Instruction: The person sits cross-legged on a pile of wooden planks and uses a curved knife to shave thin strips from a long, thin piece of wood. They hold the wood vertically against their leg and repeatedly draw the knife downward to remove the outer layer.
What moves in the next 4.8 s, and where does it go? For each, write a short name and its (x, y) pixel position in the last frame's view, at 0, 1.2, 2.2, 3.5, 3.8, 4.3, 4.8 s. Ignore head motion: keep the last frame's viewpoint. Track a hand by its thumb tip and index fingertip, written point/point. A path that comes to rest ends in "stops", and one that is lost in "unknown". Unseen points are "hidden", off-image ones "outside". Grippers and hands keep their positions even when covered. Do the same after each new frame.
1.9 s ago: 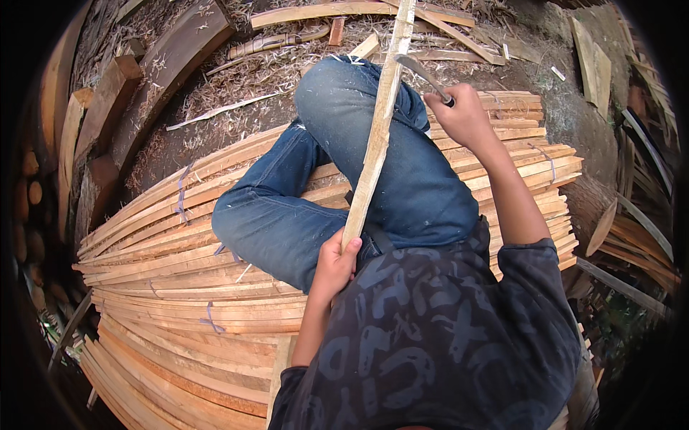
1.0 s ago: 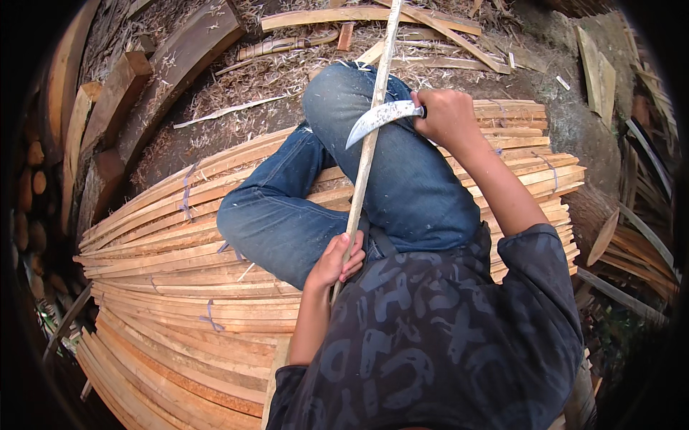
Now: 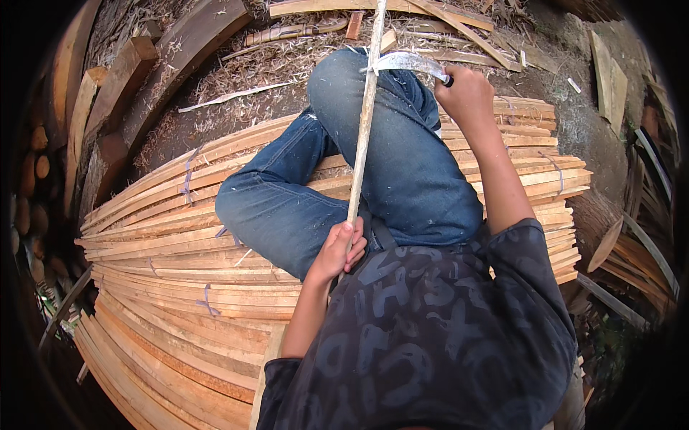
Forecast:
long thin wooden strip: (365, 127) (368, 121) (383, 136) (401, 132) (404, 132) (407, 134) (409, 141)
curved knife: (422, 64) (412, 27) (400, 100) (414, 77) (433, 33) (431, 55) (472, 15)
left hand: (344, 219)/(353, 245) (347, 218)/(354, 242) (361, 218)/(362, 237) (368, 216)/(374, 235) (371, 214)/(371, 237) (372, 216)/(372, 241) (368, 217)/(371, 244)
right hand: (433, 84)/(437, 78) (422, 55)/(427, 52) (427, 110)/(446, 112) (422, 95)/(457, 94) (438, 71)/(469, 76) (447, 58)/(482, 64) (471, 53)/(503, 73)

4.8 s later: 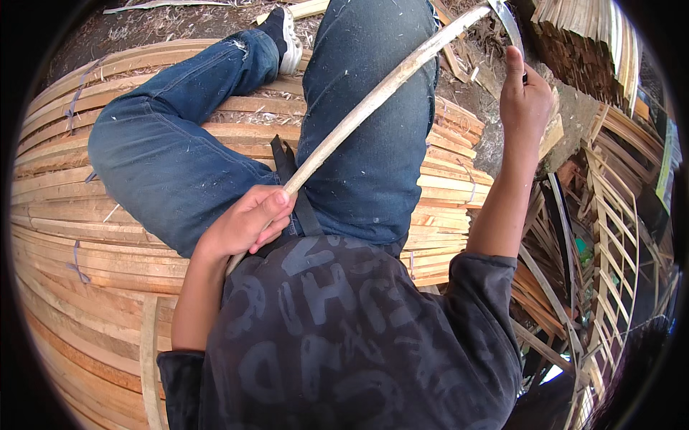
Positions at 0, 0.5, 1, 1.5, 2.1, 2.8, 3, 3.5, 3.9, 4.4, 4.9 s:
long thin wooden strip: (366, 107) (367, 109) (365, 125) (320, 126) (304, 148) (305, 143) (307, 141) (313, 141) (315, 142) (306, 139) (309, 139)
curved knife: (510, 27) (413, 57) (496, 42) (433, 85) (355, 117) (403, 60) (380, 59) (395, 49) (363, 94) (401, 70) (357, 111)
left hand: (285, 190)/(276, 224) (290, 186)/(277, 221) (309, 186)/(296, 216) (279, 263)/(259, 243) (291, 237)/(265, 234) (295, 237)/(269, 233) (301, 233)/(272, 230) (306, 229)/(277, 229) (310, 230)/(286, 222) (295, 229)/(269, 217) (292, 241)/(268, 224)
right hand: (487, 55)/(497, 88) (425, 73)/(451, 87) (479, 63)/(480, 92) (425, 113)/(428, 137) (359, 147)/(404, 156) (400, 92)/(436, 108) (372, 105)/(422, 110) (387, 82)/(427, 89) (363, 119)/(415, 121) (398, 125)/(407, 132) (373, 173)/(386, 176)

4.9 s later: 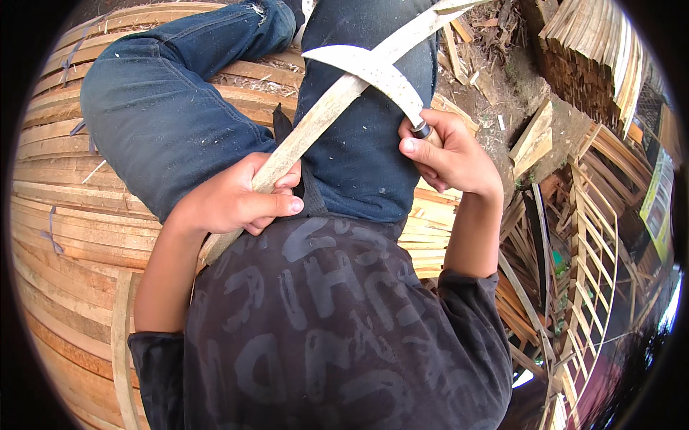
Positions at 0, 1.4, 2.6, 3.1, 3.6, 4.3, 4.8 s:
long thin wooden strip: (336, 99) (360, 88) (359, 102) (356, 108) (353, 110) (351, 106) (342, 113)
curved knife: (388, 80) (421, 66) (452, 46) (390, 85) (399, 83) (421, 72) (384, 94)
left hand: (302, 208)/(275, 188) (297, 177)/(262, 186) (315, 178)/(289, 188) (314, 171)/(295, 191) (311, 167)/(296, 187) (313, 167)/(293, 182) (312, 161)/(293, 180)
right hand: (398, 144)/(406, 151) (423, 121)/(438, 114) (447, 63)/(468, 86) (394, 108)/(430, 124) (404, 104)/(438, 124) (418, 91)/(449, 114) (384, 116)/(425, 127)

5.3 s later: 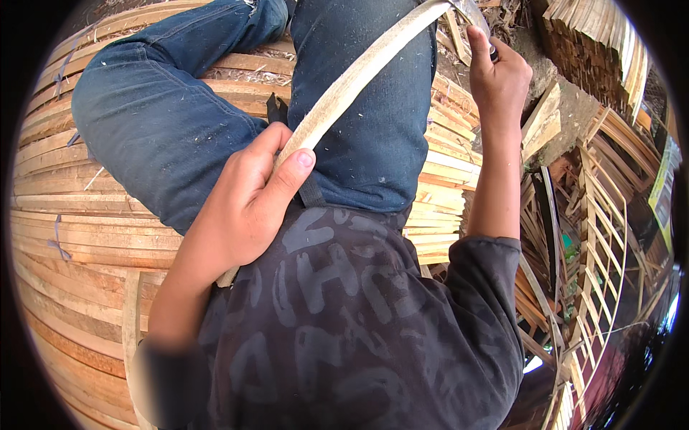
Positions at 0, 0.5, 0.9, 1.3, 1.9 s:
long thin wooden strip: (344, 89) (357, 81) (351, 73) (367, 66) (350, 63)
curved knife: (472, 14) (526, 13) (473, 11) (561, 44) (408, 59)
left hand: (304, 148)/(292, 174) (306, 153)/(293, 179) (308, 140)/(293, 166) (305, 157)/(281, 165) (311, 142)/(277, 127)
right hand: (462, 33)/(484, 60) (519, 38)/(515, 71) (462, 27)/(475, 56) (554, 57)/(537, 90) (403, 75)/(436, 95)

